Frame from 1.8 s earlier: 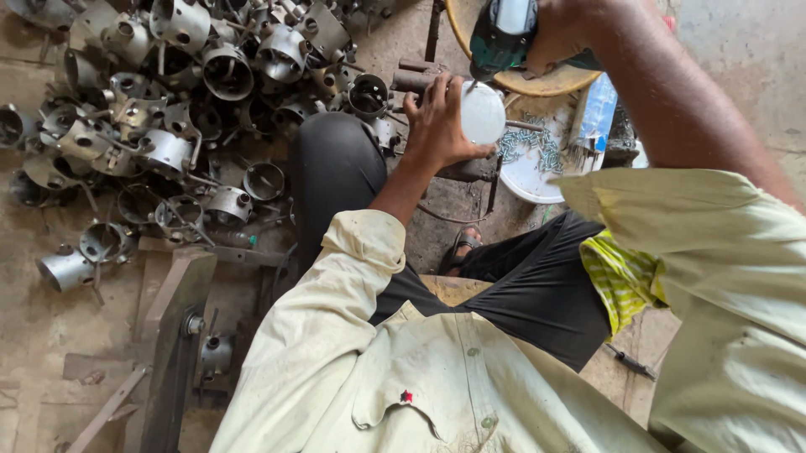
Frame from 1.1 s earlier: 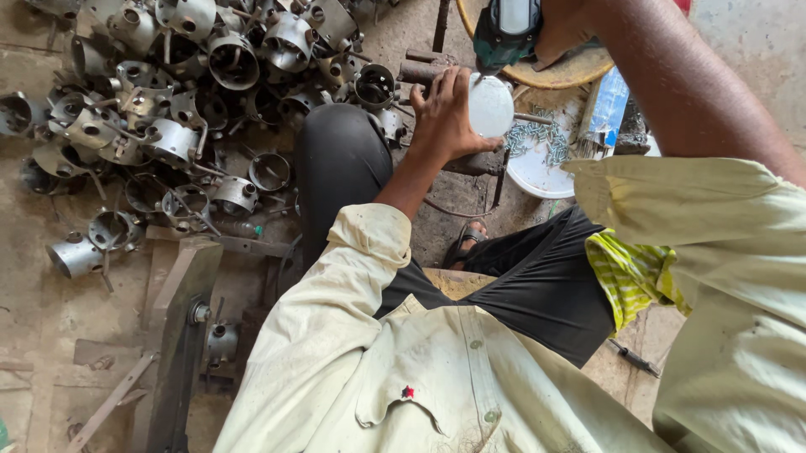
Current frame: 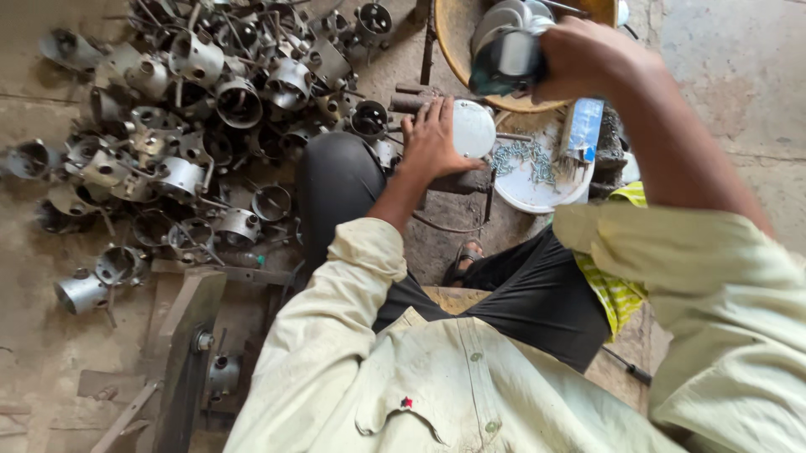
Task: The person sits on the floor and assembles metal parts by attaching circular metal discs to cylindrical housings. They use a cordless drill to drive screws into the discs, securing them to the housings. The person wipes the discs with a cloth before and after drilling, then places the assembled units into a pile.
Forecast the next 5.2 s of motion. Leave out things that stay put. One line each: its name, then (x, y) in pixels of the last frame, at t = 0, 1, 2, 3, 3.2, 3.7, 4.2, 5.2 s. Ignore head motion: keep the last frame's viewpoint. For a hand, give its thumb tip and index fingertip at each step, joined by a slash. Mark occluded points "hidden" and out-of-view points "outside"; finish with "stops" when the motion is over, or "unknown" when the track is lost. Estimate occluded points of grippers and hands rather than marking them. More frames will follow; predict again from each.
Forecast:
teal cordless drill: (509, 63) (547, 164) (508, 134) (555, 356) (562, 389) (566, 385) (531, 367) (564, 382)
metal housing capped with a disc: (469, 130) (470, 127) (466, 133) (466, 134) (479, 126) (706, 122) hidden hidden
left hand: (476, 170)/(446, 97) (466, 164)/(449, 94) (462, 165)/(449, 100) (464, 171)/(453, 97) (482, 163)/(469, 89) (658, 168)/(712, 115) (343, 106)/(310, 65) (229, 217)/(227, 223)
right hand: (541, 102)/(551, 72) (536, 201)/(538, 173) (537, 157)/(537, 124) (576, 358)/(548, 312) (572, 383)/(549, 338) (574, 386)/(555, 339) (550, 364)/(529, 331) (616, 402)/(597, 351)

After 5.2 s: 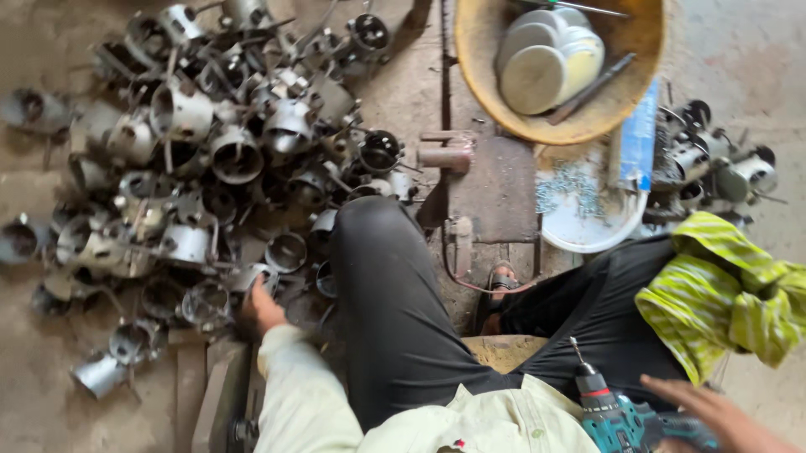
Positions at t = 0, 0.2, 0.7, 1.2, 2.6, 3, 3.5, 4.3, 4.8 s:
cylindrical metal housing with rods: (256, 279) (263, 278) (361, 144) (589, 192) (605, 194) stops
round metal disc: (533, 79) (533, 79) (533, 79) (533, 79) (518, 66) (621, 122) (641, 182) (607, 195) (613, 188)
yellow-green striped cloth: (724, 292) (724, 292) (705, 281) (686, 271) (658, 257) (640, 255) (665, 257) (655, 247) (654, 237)
left hand: (254, 266)/(253, 270) (247, 258)/(224, 273) (267, 143)/(267, 118) (517, 144)/(511, 142) (522, 97)/(502, 23) (625, 115)/(614, 79) (616, 166)/(673, 188) (587, 178)/(621, 185) (585, 172)/(624, 176)
right hand: (673, 428)/(646, 374) (702, 363)/(712, 322) (773, 256)/(775, 242) (687, 233)/(705, 213) (673, 231)/(687, 236) (744, 225)/(734, 232) (636, 250)/(659, 230) (632, 228)/(640, 213) (626, 236)/(626, 222)

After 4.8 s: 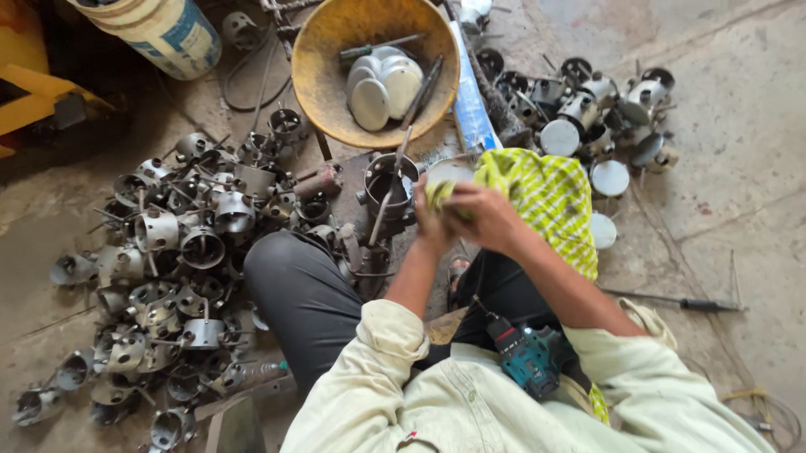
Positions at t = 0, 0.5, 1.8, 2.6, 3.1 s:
cylindrical metal housing with rods: (392, 186) (392, 186) (392, 186) (351, 205) (356, 204)
round metal disc: (450, 182) (465, 184) (415, 209) (358, 194) (368, 192)
yellow-green striped cloth: (535, 208) (542, 208) (477, 250) stops
left hand: (424, 179)/(463, 169) (460, 179)/(456, 170) (411, 203)/(398, 191) (357, 186)/(317, 165) (391, 216)/(346, 167)
right hand: (457, 216)/(453, 205) (510, 167)/(514, 151) (626, 172)/(645, 138) (477, 200)/(473, 198) (466, 206)/(470, 199)

